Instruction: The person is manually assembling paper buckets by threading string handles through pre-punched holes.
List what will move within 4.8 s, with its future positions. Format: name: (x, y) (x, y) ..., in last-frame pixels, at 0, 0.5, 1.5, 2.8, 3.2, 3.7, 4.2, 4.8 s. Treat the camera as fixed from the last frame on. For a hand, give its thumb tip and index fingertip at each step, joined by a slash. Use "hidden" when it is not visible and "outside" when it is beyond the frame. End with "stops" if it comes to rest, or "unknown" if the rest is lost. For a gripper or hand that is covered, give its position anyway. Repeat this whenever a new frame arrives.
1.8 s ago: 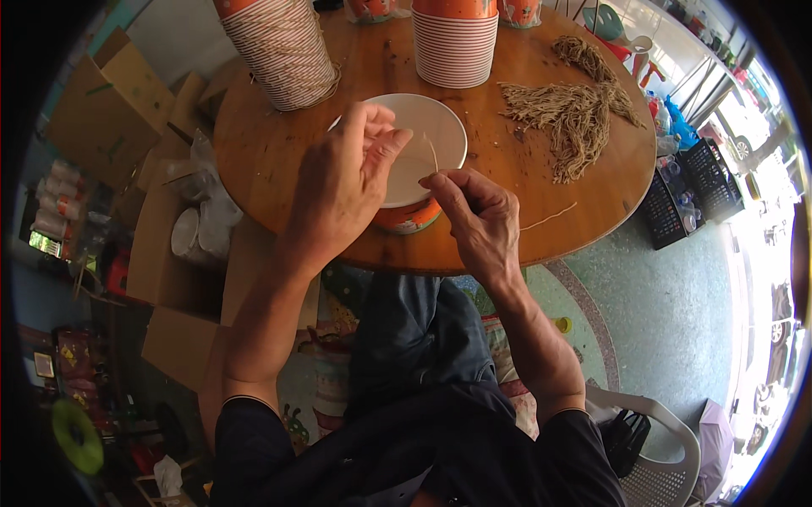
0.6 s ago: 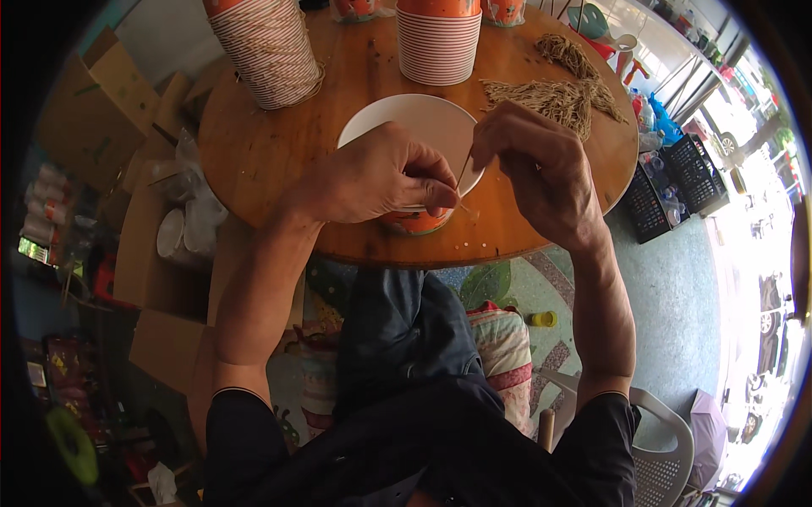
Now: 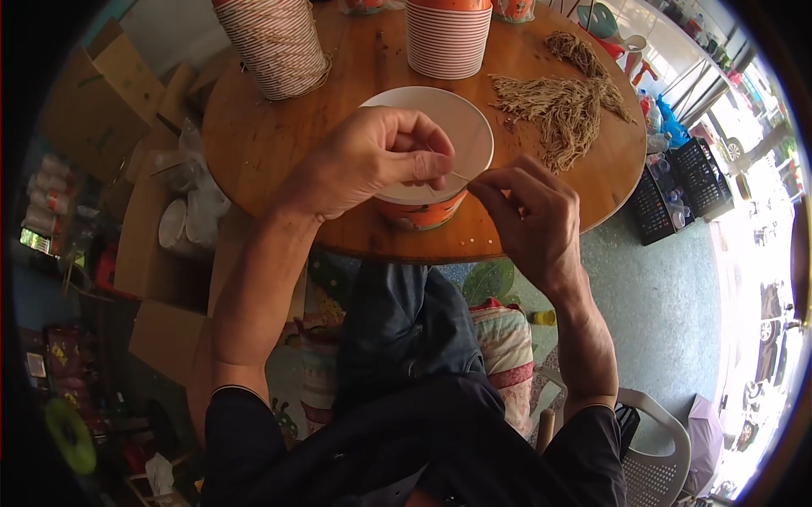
piece of twine: (462, 179) (465, 193) (465, 193) (460, 183) (465, 182) (462, 182) (460, 195) (466, 203)
left hand: (453, 167)/(451, 168) (473, 202)/(481, 182) (457, 182)/(458, 181) (451, 171)/(442, 160) (459, 183)/(451, 178) (453, 178)/(452, 173) (448, 186)/(447, 182) (465, 189)/(465, 156)
right hand: (479, 191)/(483, 184) (479, 192)/(473, 194) (472, 196)/(472, 196) (469, 192)/(467, 185) (468, 195)/(469, 185) (464, 198)/(463, 187) (468, 200)/(470, 195) (468, 202)/(470, 196)

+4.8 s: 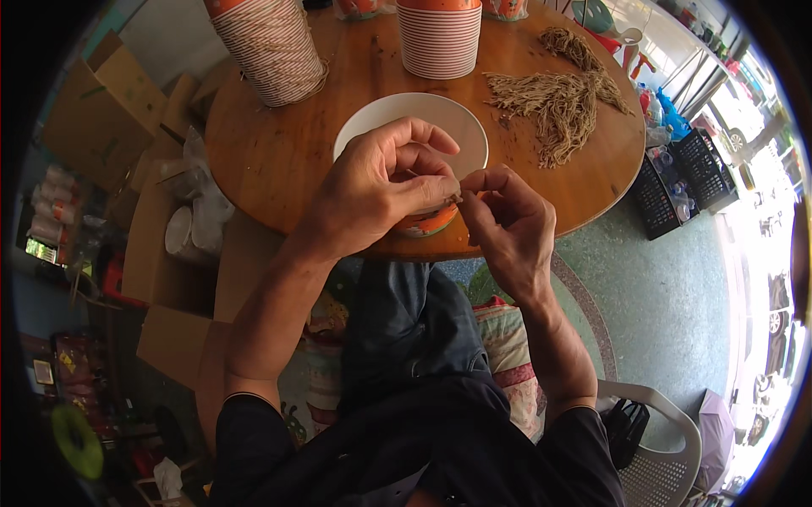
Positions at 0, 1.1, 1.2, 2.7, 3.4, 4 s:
orange paper bucket: (411, 157) (411, 157) (411, 157) (411, 157) (391, 160) (389, 138)
piece of twine: (458, 196) (466, 197) (465, 197) hidden (441, 132) (445, 138)
left hand: (455, 182)/(454, 151) (453, 209)/(458, 185) (453, 210)/(460, 185) (458, 183)/(465, 155) (326, 146)/(328, 156) (435, 191)/(427, 137)
right hand: (461, 197)/(463, 191) (485, 184)/(481, 186) (485, 183)/(480, 185) (619, 244)/(664, 150) (596, 151)/(581, 133) (535, 173)/(523, 150)

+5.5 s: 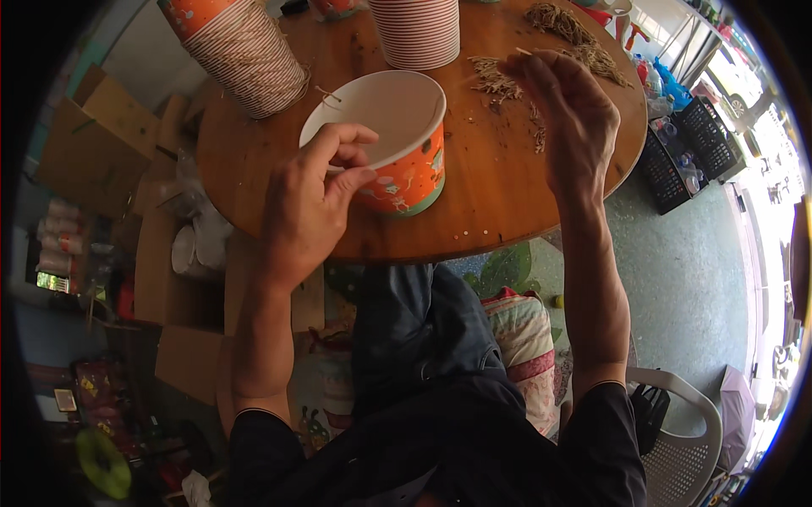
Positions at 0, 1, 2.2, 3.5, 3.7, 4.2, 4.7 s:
orange paper bucket: (383, 142) (343, 195) (343, 204) (342, 194) (344, 173) (353, 166) (352, 165)
piece of twine: (330, 96) (363, 134) (364, 160) (360, 121) (370, 148) (383, 152) (382, 151)
left hand: (371, 166)/(371, 137) (308, 166)/(315, 164) (317, 197)/(312, 196) (345, 206)/(324, 187) (362, 208)/(347, 190) (379, 211)/(363, 186) (384, 210)/(364, 185)
right hand: (534, 65)/(521, 58) (381, 129)/(379, 130) (379, 167)/(376, 161) (417, 161)/(419, 148) (418, 195)/(416, 187) (411, 212)/(411, 203) (411, 208)/(411, 199)

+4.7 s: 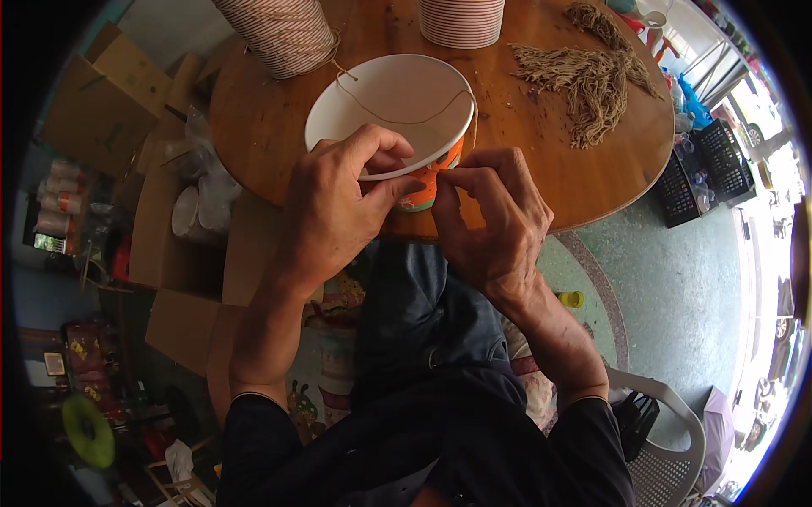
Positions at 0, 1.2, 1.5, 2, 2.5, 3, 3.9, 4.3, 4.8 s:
orange paper bucket: (395, 129) (400, 129) (400, 131) (381, 136) (378, 135) (389, 141) (387, 141) (397, 141) (403, 145)
piece of twine: (429, 119) (434, 122) (436, 123) (442, 104) (442, 110) (432, 123) (439, 120) (452, 122) (443, 113)
left hand: (421, 182)/(404, 153) (422, 177)/(417, 149) (414, 151)/(432, 141) (428, 158)/(434, 155) (415, 154)/(416, 151) (398, 143)/(402, 146) (433, 161)/(434, 107) (439, 161)/(444, 117) (433, 186)/(442, 169)
right hand: (452, 184)/(455, 174) (446, 181)/(454, 175) (446, 182)/(454, 177) (452, 174)/(455, 169) (449, 173)/(454, 165) (474, 157)/(468, 142) (438, 145)/(430, 144) (449, 148)/(442, 144) (504, 116)/(495, 111)

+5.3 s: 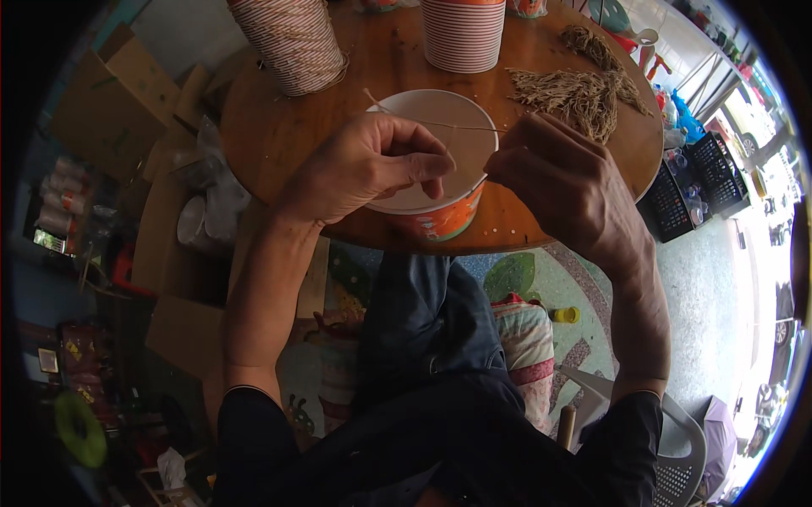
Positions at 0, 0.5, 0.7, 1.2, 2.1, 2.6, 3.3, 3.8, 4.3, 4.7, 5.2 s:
orange paper bucket: (428, 164) (433, 162) (435, 158) (443, 163) (444, 163) (443, 161) (445, 164) (443, 163) (440, 162) stops
piece of twine: (457, 127) (477, 189) (459, 115) (481, 139) (404, 117) (404, 116) (493, 172) (492, 177) (420, 130) (417, 133) (492, 189)
left hand: (442, 164)/(446, 165) (473, 182)/(478, 176) (461, 168)/(461, 169) (473, 170)/(469, 169) (506, 197)/(508, 162) (498, 191)/(500, 166) (498, 177)/(489, 162) (497, 184)/(486, 169) (488, 176)/(487, 170) (476, 174)/(477, 169) (488, 181)/(486, 185)
right hand: (512, 179)/(506, 164) (490, 159)/(479, 147) (513, 175)/(498, 161) (509, 192)/(511, 183) (513, 197)/(504, 185) (515, 199)/(504, 184) (504, 192)/(498, 185) (502, 198)/(502, 193) (505, 202)/(509, 189) (505, 196)/(509, 183) (493, 205)/(506, 187)

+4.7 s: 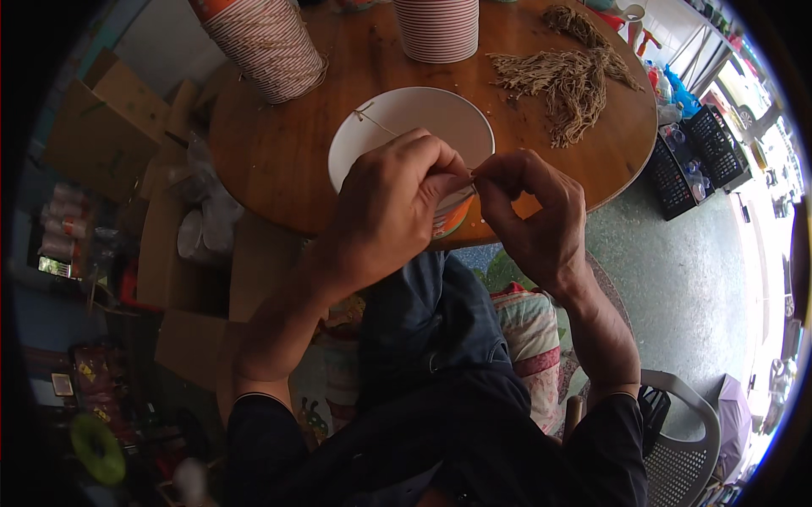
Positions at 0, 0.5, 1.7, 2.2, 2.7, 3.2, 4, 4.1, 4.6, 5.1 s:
orange paper bucket: (414, 157) (409, 160) (417, 160) (419, 159) (431, 158) (434, 156) (447, 188) (404, 183) (298, 105) (275, 98)
piece of twine: (387, 129) (470, 180) (432, 132) (437, 129) (453, 126) (454, 124) (474, 149) (425, 134) (367, 116) (328, 108)
left hand: (452, 165)/(453, 160) (464, 171)/(464, 175) (468, 189)/(480, 172) (489, 183)/(490, 179) (491, 210)/(492, 177) (500, 207)/(496, 186) (413, 136)/(408, 131) (362, 112)/(361, 109) (277, 132)/(262, 108) (309, 113)/(298, 93)
right hand: (485, 186)/(488, 172) (473, 196)/(485, 177) (513, 159)/(506, 164) (517, 159)/(510, 150) (534, 135)/(522, 117) (544, 114)/(528, 93) (504, 223)/(524, 157) (453, 251)/(472, 158) (320, 67)/(336, 84) outside

